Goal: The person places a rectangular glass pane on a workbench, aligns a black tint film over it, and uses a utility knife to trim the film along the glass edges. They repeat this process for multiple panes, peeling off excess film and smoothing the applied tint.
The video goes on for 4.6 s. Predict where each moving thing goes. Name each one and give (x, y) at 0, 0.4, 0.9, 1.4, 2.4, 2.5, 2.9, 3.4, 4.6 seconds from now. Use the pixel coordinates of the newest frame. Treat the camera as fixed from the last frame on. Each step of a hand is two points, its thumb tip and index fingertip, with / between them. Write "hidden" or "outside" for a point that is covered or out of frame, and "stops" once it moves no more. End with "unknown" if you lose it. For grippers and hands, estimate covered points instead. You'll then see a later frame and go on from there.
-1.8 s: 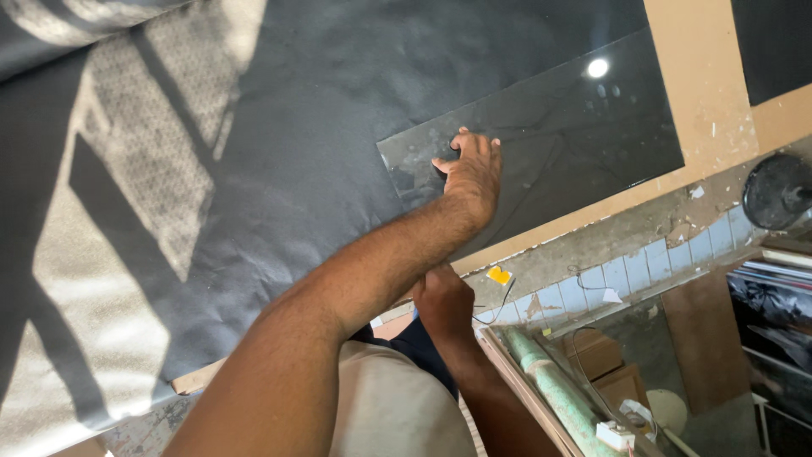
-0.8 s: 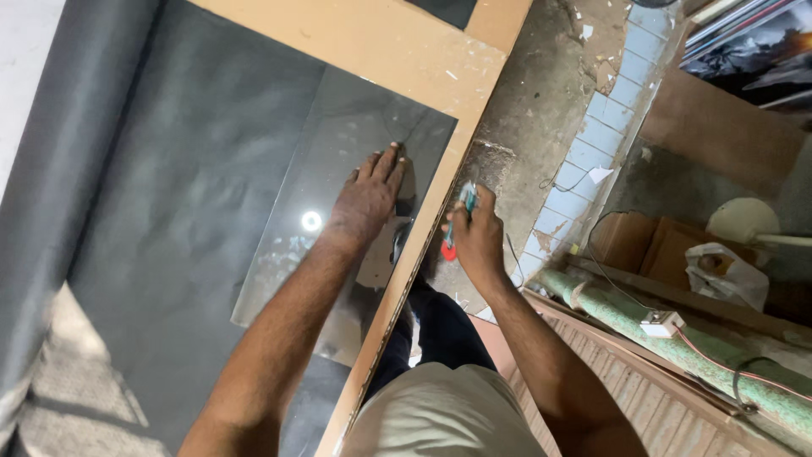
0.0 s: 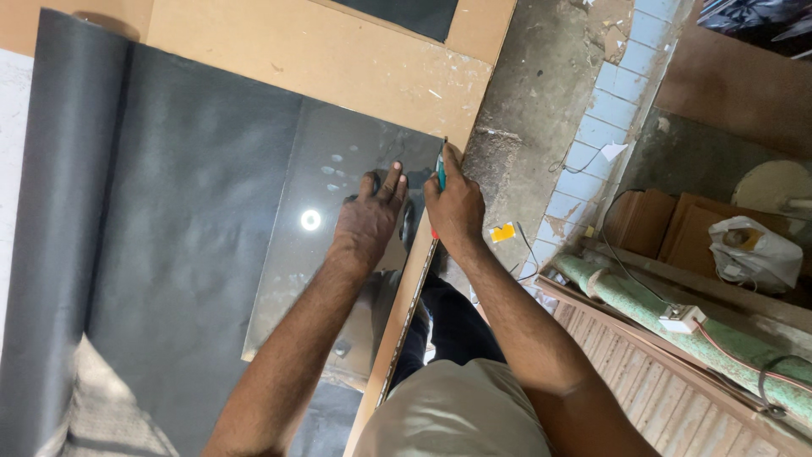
teal and red utility knife: (439, 184) (436, 191) (402, 317) (408, 320) (420, 324) (456, 297) (522, 243) (568, 196) (409, 90)
thin black film offcut strip: hidden hidden hidden hidden (427, 292) (427, 292) (427, 292) (531, 174) hidden
left hand: (371, 229)/(403, 176) (362, 231)/(401, 178) (377, 214)/(403, 177) (362, 232)/(402, 179) (368, 238)/(402, 177) (367, 235)/(405, 174) (371, 240)/(406, 176) (363, 219)/(401, 172) (342, 357)/(311, 375)
right hand: (430, 175)/(449, 143) (425, 174)/(445, 138) (396, 315)/(406, 279) (375, 400)/(382, 359) (408, 322)/(403, 289) (449, 298)/(452, 269) (491, 252)/(524, 212) (546, 177)/(561, 185) (386, 139)/(387, 102)

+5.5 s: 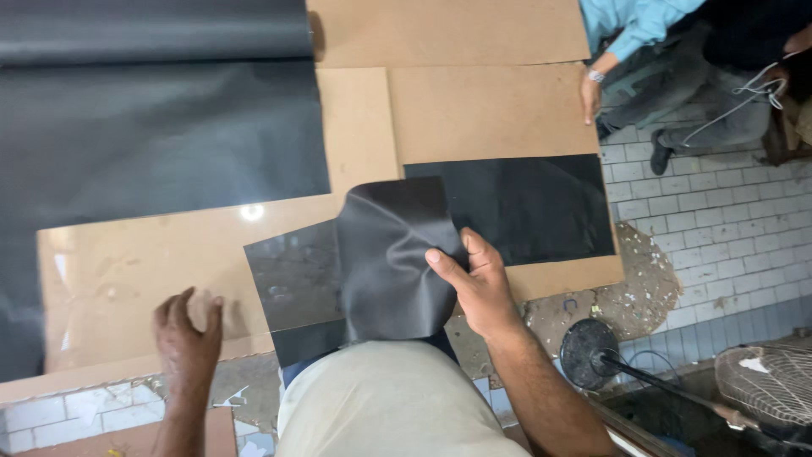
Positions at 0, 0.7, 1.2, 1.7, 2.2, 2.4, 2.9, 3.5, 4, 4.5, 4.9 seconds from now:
rectangular glass pane: (190, 282) (225, 272) (225, 272) (225, 272) (225, 272) (225, 272) (225, 272) (233, 273) (221, 262) outside outside
cut black film rectangle: (368, 270) (525, 180) (512, 187) (508, 184) (499, 217) (496, 216) (494, 210) stops
left hand: (219, 300)/(188, 290) (442, 209)/(422, 206) (438, 204)/(423, 203) (440, 205)/(432, 203) (430, 263)/(424, 253) (427, 264)/(421, 255) (322, 262)/(307, 262) (58, 315)/(25, 304) outside outside outside
right hand: (431, 256)/(431, 247) (615, 199)/(614, 199) (598, 204)/(599, 199) (596, 202)/(595, 200) (603, 219)/(611, 219) (599, 219)/(608, 220) (531, 234)/(537, 232) (321, 307)/(345, 277) (334, 307)/(337, 291) (82, 352)/(80, 320) (57, 361)/(45, 329)

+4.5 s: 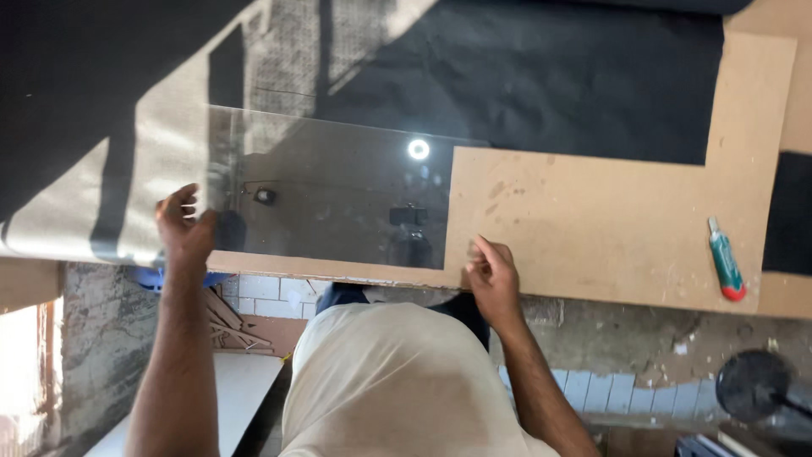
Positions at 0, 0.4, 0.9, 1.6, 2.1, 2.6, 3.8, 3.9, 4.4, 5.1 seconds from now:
rectangular glass pane: (345, 190) (308, 200) (315, 206) (317, 204) (315, 204) (327, 203) (331, 201) (330, 201) (334, 202) (316, 202)
left hand: (215, 215)/(199, 186) (190, 224)/(178, 194) (201, 242)/(173, 204) (194, 266)/(177, 243) (194, 265)/(180, 241) (195, 264)/(181, 237) (178, 255)/(170, 232) (178, 254)/(170, 232) (182, 259)/(171, 232) (188, 264)/(170, 227)
right hand: (470, 265)/(476, 238) (438, 267)/(439, 238) (445, 271)/(457, 247) (439, 277)/(443, 267) (441, 276)/(445, 267) (440, 276)/(445, 265) (428, 277)/(435, 266) (428, 277)/(436, 267) (452, 281)/(462, 252) (456, 276)/(458, 275)

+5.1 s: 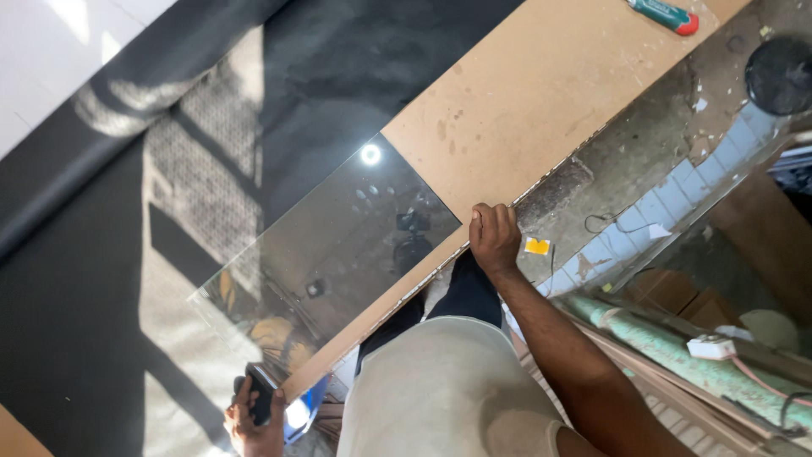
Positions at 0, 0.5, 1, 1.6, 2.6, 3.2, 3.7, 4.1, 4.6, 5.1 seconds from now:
left hand: (285, 390)/(249, 377) (280, 373)/(246, 357) (277, 395)/(258, 379) (281, 393)/(263, 379) (281, 390)/(254, 377) (274, 388)/(254, 376) (274, 388)/(254, 377) (277, 393)/(253, 381) stops
right hand: (475, 210)/(475, 207) (465, 233)/(468, 222) (458, 229)/(461, 225) (457, 227)/(458, 220) (456, 229)/(452, 214) (454, 229)/(451, 217) (454, 230)/(451, 216) (455, 229)/(453, 215) (447, 226)/(457, 223) (455, 224)/(454, 215)

